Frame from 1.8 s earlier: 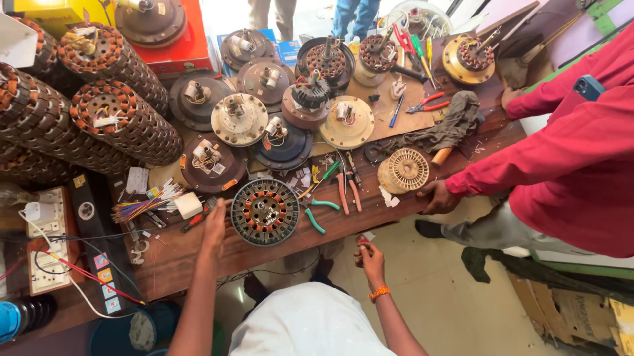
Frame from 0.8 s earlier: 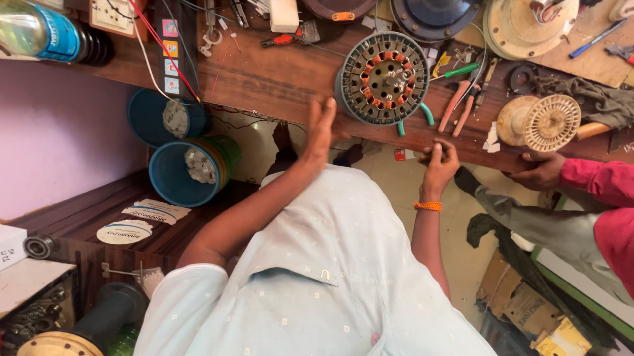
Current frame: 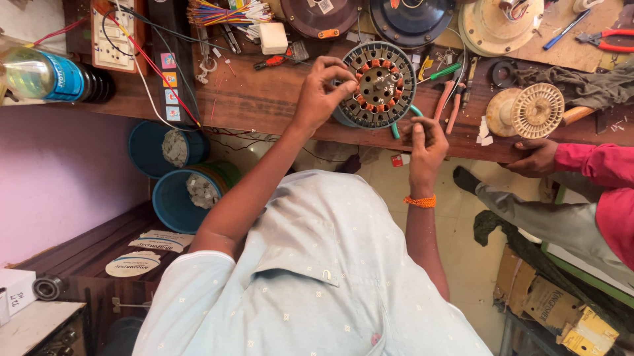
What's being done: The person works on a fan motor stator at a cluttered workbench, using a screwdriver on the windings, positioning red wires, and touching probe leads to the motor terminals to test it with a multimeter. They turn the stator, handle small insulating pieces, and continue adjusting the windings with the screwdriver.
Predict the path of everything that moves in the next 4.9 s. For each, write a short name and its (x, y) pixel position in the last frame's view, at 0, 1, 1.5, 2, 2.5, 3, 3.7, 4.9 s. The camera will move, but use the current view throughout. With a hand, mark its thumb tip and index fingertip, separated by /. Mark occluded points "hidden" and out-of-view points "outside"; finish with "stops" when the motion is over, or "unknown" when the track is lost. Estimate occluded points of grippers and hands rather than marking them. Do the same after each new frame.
fan stator with copper windings: (376, 84) (363, 63) (360, 74) stops
left hand: (353, 87)/(353, 84) (327, 83)/(328, 82) (299, 86)/(298, 86) (288, 94)/(287, 98) (269, 105)/(269, 109) (303, 140)/(305, 140) (296, 173)/(296, 166) (336, 247)/(335, 242)
right hand: (417, 122)/(412, 117) (355, 90)/(359, 86) (354, 126)/(360, 128) (361, 125)/(366, 127) (363, 125)/(366, 127) (395, 143)/(389, 143) (416, 212)/(407, 216) unknown

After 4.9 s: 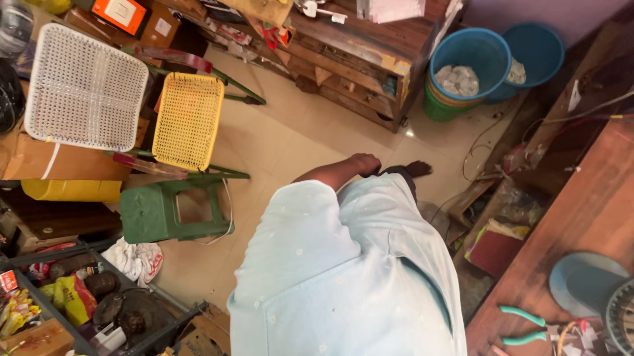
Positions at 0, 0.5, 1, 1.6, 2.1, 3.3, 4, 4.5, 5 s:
steel scissors: hidden hidden outside (366, 76) (448, 284) (597, 250) (551, 245) (549, 327) (589, 266)
left hand: (375, 177)/(377, 177) (284, 24)/(283, 21) outside (361, 93)/(366, 84) (414, 252)/(421, 252) (561, 232)/(552, 233) (549, 224)/(539, 228) (556, 267)/(552, 277) (530, 248)/(521, 249)

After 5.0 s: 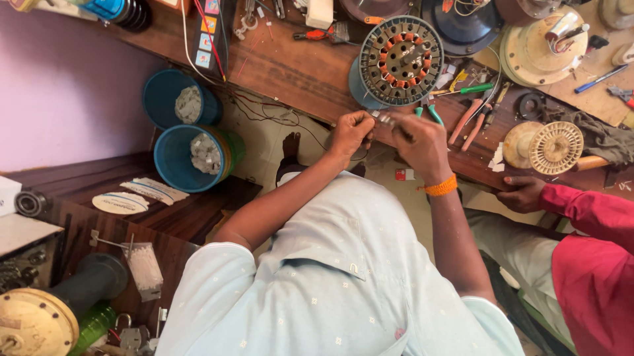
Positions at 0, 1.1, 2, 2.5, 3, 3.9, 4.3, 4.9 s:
steel scissors: (388, 121) (503, 90) stops
red test leads with probes: (210, 40) (210, 40) (213, 117) (259, 182) (246, 216) (388, 197) (375, 141) (525, 105)
left hand: (372, 120)/(374, 127) (233, 91)/(233, 87) (250, 125)/(251, 133) (208, 110)/(227, 110) (163, 119)/(184, 120) (335, 170)/(347, 168) (363, 138)/(372, 142) (445, 131)/(455, 130)
right hand: (396, 125)/(389, 112) (437, 178)/(437, 171) (376, 239)/(373, 233) (296, 175)/(294, 149) (425, 271)/(414, 272) (383, 205)/(381, 197) (358, 175)/(358, 170) (434, 143)/(435, 129)

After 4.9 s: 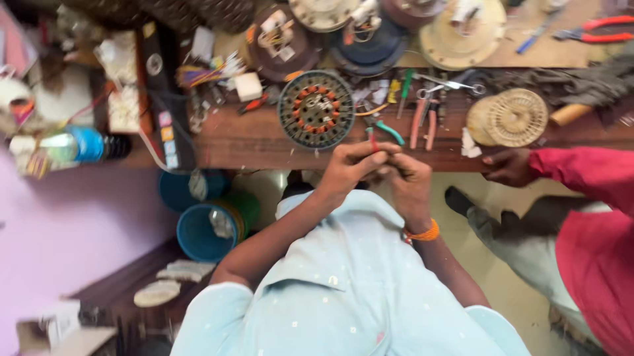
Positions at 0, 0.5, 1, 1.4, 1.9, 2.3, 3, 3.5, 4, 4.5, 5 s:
red test leads with probes: (375, 148) (379, 150) (488, 184) (472, 204) (386, 187) (363, 173) (330, 185) (323, 180) stops
left hand: (378, 157)/(390, 152) (366, 149)/(377, 146) (174, 55)/(168, 57) (162, 63)/(165, 64) (303, 177)/(309, 167) (334, 179)/(338, 174) (278, 165)/(281, 154) (276, 159)/(285, 148) stops
right hand: (380, 167)/(376, 154) (398, 155)/(396, 156) (526, 164)/(511, 164) (500, 193)/(497, 198) (412, 182)/(416, 178) (374, 172)/(384, 171) (399, 161)/(404, 154) (385, 160)/(384, 152) (360, 166)/(349, 155) (358, 166)/(347, 156) (369, 154)/(369, 145)

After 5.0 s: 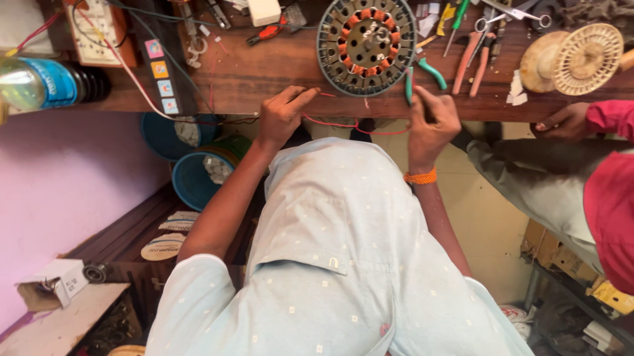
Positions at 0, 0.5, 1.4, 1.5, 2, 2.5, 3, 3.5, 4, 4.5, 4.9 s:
red test leads with probes: (357, 127) (358, 130) (354, 128) (354, 127) (353, 127) (361, 128) (357, 128) (360, 127) (358, 131) (356, 129) (361, 145)
left hand: (299, 102)/(316, 88) (301, 99)/(317, 87) (302, 100)/(318, 87) (303, 100)/(319, 87) (302, 102)/(319, 89) (307, 105)/(322, 93) (308, 105)/(322, 91) (305, 107)/(322, 91) (307, 105)/(322, 92) (308, 104)/(322, 92) (289, 135)/(293, 131)
right hand: (416, 98)/(420, 87) (410, 100)/(413, 89) (393, 109)/(392, 101) (394, 109)/(392, 102) (391, 109)/(389, 101) (409, 105)/(412, 96) (395, 110)/(393, 103) (419, 97)/(421, 87) (408, 114)/(405, 102) (395, 114)/(390, 105) (448, 133)/(444, 132)

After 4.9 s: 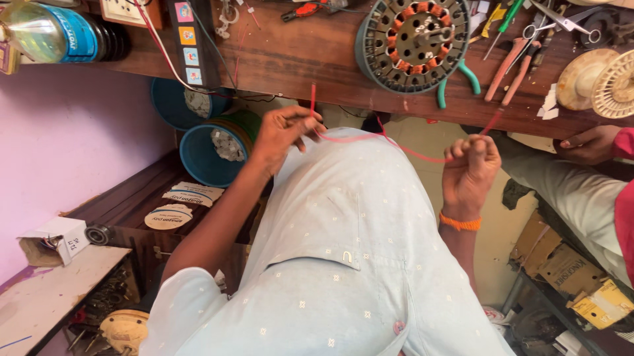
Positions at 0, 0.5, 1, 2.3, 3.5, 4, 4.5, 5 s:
red test leads with probes: (384, 137) (405, 110) (407, 199) outside outside (218, 34) (301, 72) (281, 75)
white cable: (166, 57) (166, 57) (166, 57) (170, 55) (306, 61) (260, 81) stops
left hand: (316, 119)/(320, 116) (373, 110)/(373, 102) outside (215, 85)/(187, 75) (202, 36)/(178, 20) (222, 43)/(229, 23) (245, 26)/(254, 11) (241, 13)/(259, 13)
right hand: (480, 137)/(476, 136) (408, 122)/(416, 126) (538, 191)/(543, 184) (428, 173)/(428, 166) (332, 92)/(330, 87) (311, 93)/(308, 73) (406, 172)/(411, 163) (484, 204)/(482, 181)

